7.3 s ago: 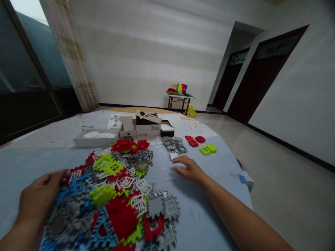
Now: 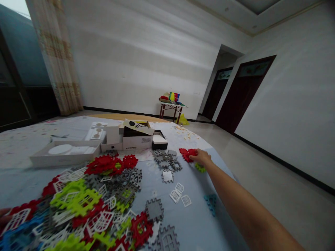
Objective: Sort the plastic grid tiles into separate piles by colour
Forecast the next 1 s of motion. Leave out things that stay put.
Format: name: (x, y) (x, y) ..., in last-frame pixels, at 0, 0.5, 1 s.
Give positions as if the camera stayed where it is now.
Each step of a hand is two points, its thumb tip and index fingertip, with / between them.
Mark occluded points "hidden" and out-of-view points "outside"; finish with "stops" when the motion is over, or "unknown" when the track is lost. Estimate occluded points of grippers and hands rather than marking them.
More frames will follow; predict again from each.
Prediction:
right hand: (190, 157)/(194, 154) (182, 148)/(188, 146) (163, 227)/(158, 199)

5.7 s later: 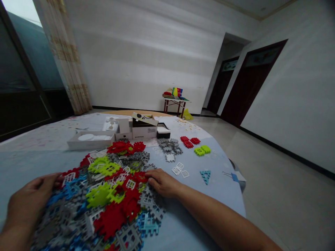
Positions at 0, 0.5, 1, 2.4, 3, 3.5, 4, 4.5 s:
solid grey square tile: hidden (154, 166) (160, 142) (156, 143) stops
grey tile with white window: (149, 199) (149, 199) (149, 199) (143, 189) (147, 184) (150, 181) (144, 183) (148, 182)
heap of mixed-colour tiles: (105, 199) (105, 199) (105, 199) (109, 208) (119, 203) (114, 201) stops
right hand: (150, 181)/(144, 177) (153, 172)/(150, 163) (165, 143)/(164, 139) (153, 198)/(152, 181) (149, 193)/(150, 180) (155, 190)/(152, 177) (156, 189)/(151, 177) (158, 187)/(154, 176)

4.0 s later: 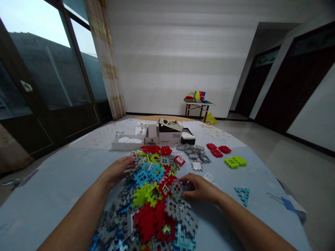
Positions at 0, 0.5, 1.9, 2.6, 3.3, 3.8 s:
heap of mixed-colour tiles: (149, 199) (148, 200) (141, 207) (147, 202) (142, 199) (144, 191)
left hand: (137, 157)/(138, 158) (127, 157)/(130, 158) (114, 168)/(115, 168) (112, 168)/(114, 168) stops
right hand: (185, 197)/(179, 183) (187, 195)/(181, 182) outside outside (146, 210)/(138, 202) (125, 241)/(121, 239)

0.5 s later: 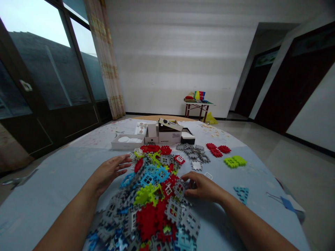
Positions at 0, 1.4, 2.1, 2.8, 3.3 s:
heap of mixed-colour tiles: (148, 199) (140, 206) (147, 201) (142, 198) (144, 190)
left hand: (126, 157)/(130, 157) (114, 167)/(115, 167) (112, 168)/(114, 167) stops
right hand: (187, 194)/(181, 182) outside outside (146, 209)/(138, 200) (125, 239)/(121, 237)

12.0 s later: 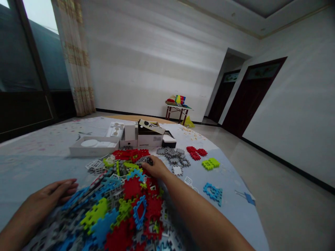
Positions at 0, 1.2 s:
dark grey grid tile: (145, 162) (170, 152)
right hand: (143, 164)/(145, 161) (175, 149)/(176, 140)

